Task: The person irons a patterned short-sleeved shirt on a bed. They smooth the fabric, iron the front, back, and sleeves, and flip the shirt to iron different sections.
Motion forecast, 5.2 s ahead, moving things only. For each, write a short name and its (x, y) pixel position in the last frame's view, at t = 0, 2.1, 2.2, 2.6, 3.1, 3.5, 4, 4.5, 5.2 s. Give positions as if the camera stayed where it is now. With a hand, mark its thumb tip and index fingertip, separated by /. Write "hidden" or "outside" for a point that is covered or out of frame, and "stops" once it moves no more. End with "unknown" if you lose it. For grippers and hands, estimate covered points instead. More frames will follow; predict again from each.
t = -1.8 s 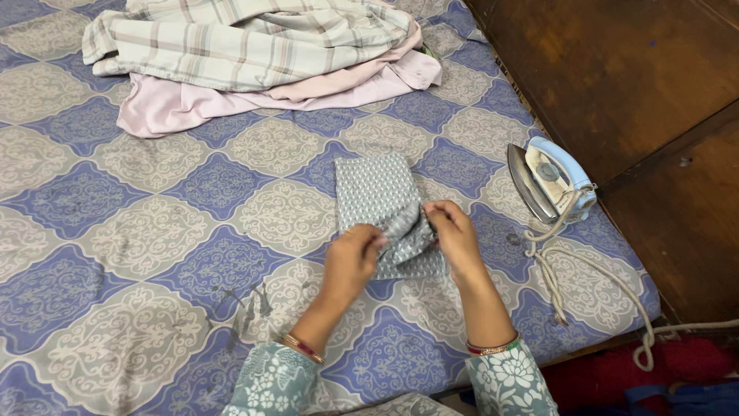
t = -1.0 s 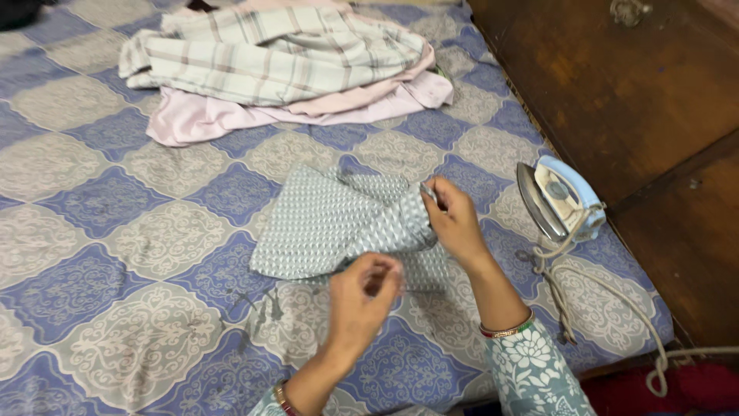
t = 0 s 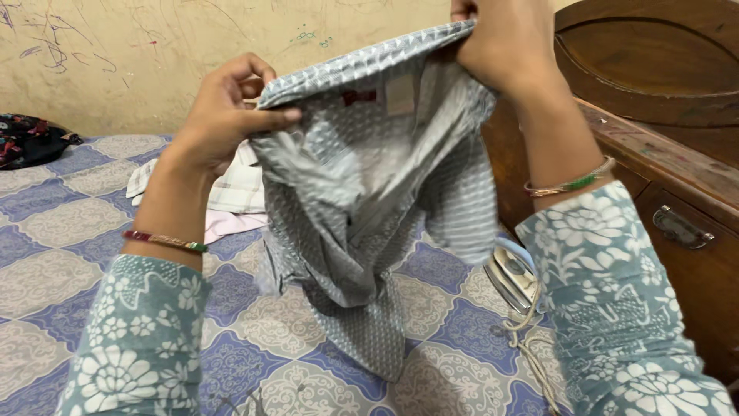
grey patterned short-sleeved shirt: (372, 185) (284, 231) (334, 293) (272, 326) (281, 314) (270, 325) (271, 327) (262, 324) (277, 321)
blue and white corded iron: (513, 275) (513, 275) (513, 275) (513, 275) (511, 246) (449, 229) (411, 203) (398, 221) (447, 255)
right hand: (451, 50)/(458, 28) (406, 286)/(378, 281) (450, 283)/(418, 275) (458, 332)/(466, 336) (508, 257)/(525, 262) (449, 311)/(468, 320) (398, 251)/(414, 258) (378, 238)/(396, 240) (445, 310)/(470, 323)

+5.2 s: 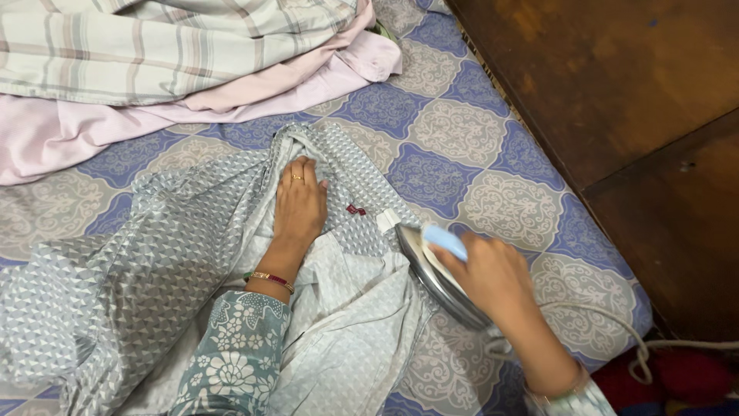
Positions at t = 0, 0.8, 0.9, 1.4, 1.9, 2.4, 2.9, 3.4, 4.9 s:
grey patterned short-sleeved shirt: (208, 289) (206, 291) (206, 291) (206, 291) (245, 301) (209, 309) (234, 160) (291, 271) (320, 249)
blue and white corded iron: (448, 275) (366, 184) (386, 216) (528, 241) (557, 251) stops
left hand: (325, 183)/(313, 160) (318, 184)/(301, 163) (318, 184)/(299, 163) (297, 174)/(261, 132) (241, 144)/(221, 119) outside outside outside (115, 392)/(127, 393)
right hand: (431, 247)/(462, 255) (343, 159)/(372, 157) (368, 191)/(395, 190) (520, 212)/(548, 219) (405, 271)/(421, 256) (462, 115)/(456, 79) (533, 87)/(535, 70) outside (456, 263)/(440, 254)

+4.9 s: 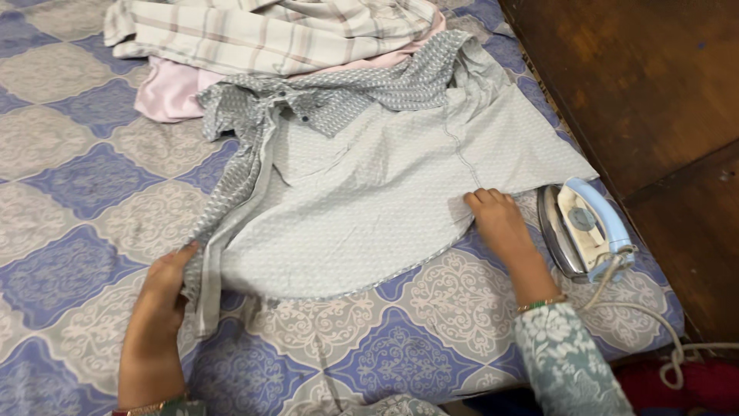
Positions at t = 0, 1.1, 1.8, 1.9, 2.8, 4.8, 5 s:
grey patterned short-sleeved shirt: (369, 173) (355, 177) (347, 183) (347, 183) (349, 195) (354, 197) (339, 203)
blue and white corded iron: (583, 230) (583, 230) (583, 230) (583, 230) (583, 230) (620, 236) (565, 233)
left hand: (192, 250)/(197, 258) (115, 197)/(81, 168) (259, 139)/(251, 129) (328, 174)/(321, 151) (232, 312)/(237, 294) (157, 296)/(140, 319) (144, 287)/(86, 306)
right hand: (481, 211)/(468, 200) (453, 123)/(471, 118) (385, 146)/(393, 128) (334, 185)/(338, 158) (317, 337)/(323, 291) (602, 197)/(629, 207) (516, 207)/(549, 208)

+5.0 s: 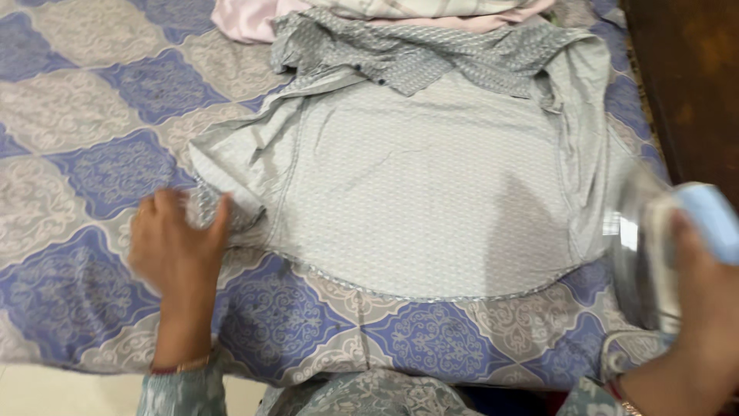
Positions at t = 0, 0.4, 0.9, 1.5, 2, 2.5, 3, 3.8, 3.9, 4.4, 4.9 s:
blue and white corded iron: (670, 254) (359, 255) (331, 261) (354, 150) (339, 135) (367, 208) (517, 158) (583, 199) (573, 220) (552, 236) (572, 230)
left hand: (233, 202)/(184, 206) (218, 208)/(196, 214) (181, 199)/(173, 189) (251, 137)/(238, 128) (233, 116)/(222, 86) (283, 133)/(287, 124) (319, 155)/(312, 126) (403, 199)/(399, 179) (444, 253)/(434, 226) (462, 326)/(447, 317) (352, 233)/(343, 231)
right hand: (622, 212)/(658, 223) (330, 244)/(366, 235) (307, 257)/(337, 250) (330, 128)/(363, 131) (312, 117)/(344, 112) (345, 193)/(376, 192) (498, 130)/(532, 142) (564, 181)/(598, 185) (556, 207)/(586, 204) (531, 237)/(553, 225) (544, 220)/(585, 219)

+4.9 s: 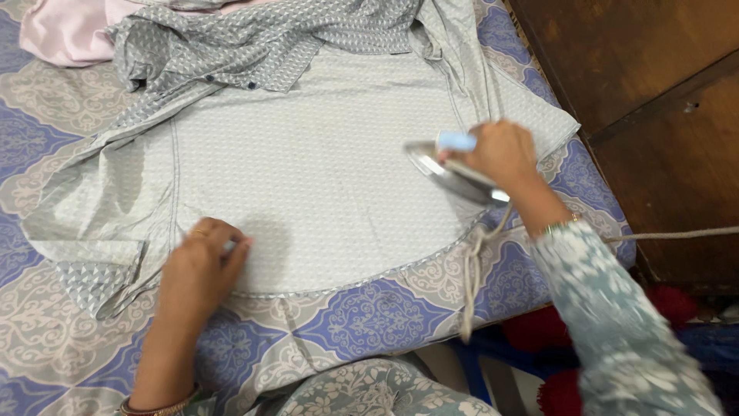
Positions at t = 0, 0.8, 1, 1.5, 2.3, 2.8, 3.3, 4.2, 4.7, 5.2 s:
grey patterned short-sleeved shirt: (306, 156) (306, 156) (306, 156) (306, 156) (336, 191) (343, 205) (341, 204) (363, 167) (361, 130) (341, 141)
blue and white corded iron: (462, 170) (380, 240) (508, 206) (626, 220) (621, 205) (608, 208) (550, 205) (444, 107) (406, 62) (387, 60)
left hand: (247, 244)/(238, 245) (268, 229)/(245, 195) (296, 236)/(271, 193) (277, 281)/(263, 214) (193, 316)/(219, 299) (285, 185)/(276, 162) (276, 71)/(270, 69) outside outside (307, 37)/(300, 17)
right hand: (438, 167)/(474, 155) (361, 227)/(395, 224) (483, 180)/(521, 193) (571, 196)/(619, 172) (517, 264)/(509, 260) (609, 185)/(644, 182) (555, 168)/(561, 188) (443, 82)/(452, 86) (405, 34)/(415, 43) (385, 38)/(392, 44)

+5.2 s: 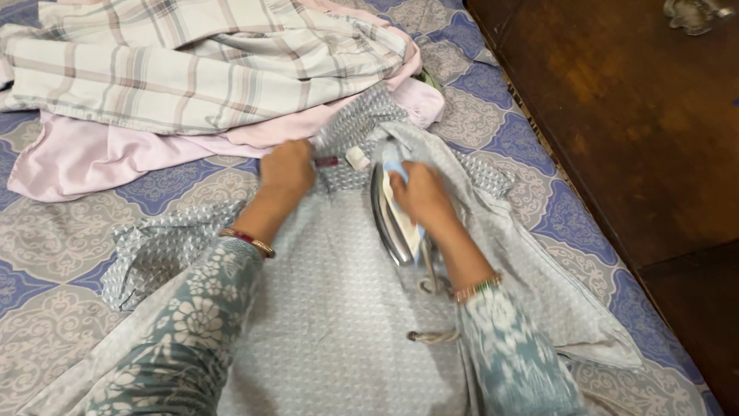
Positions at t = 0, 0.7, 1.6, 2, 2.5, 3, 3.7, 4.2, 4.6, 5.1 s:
grey patterned short-sleeved shirt: (346, 277) (348, 285) (333, 309) (341, 310) (334, 301) (342, 322) (347, 335) (352, 344) (331, 360) (328, 380)
blue and white corded iron: (398, 210) (391, 302) (256, 209) (299, 273) (214, 225) (257, 328) (225, 325) (319, 379) (379, 387) outside
left hand: (309, 164)/(302, 144) (244, 182)/(228, 164) (222, 216)/(167, 182) (169, 195)/(147, 193) (151, 187)/(123, 172) (181, 310)/(94, 296) (98, 358)/(79, 357) (135, 400)/outside outside outside
right hand: (395, 174)/(402, 176) (374, 254)/(376, 236) (229, 165)/(247, 163) (278, 231)/(286, 219) (190, 194)/(200, 182) (243, 298)/(237, 277) (205, 301)/(210, 283) (303, 331)/(303, 310) (355, 335)/(359, 319) outside

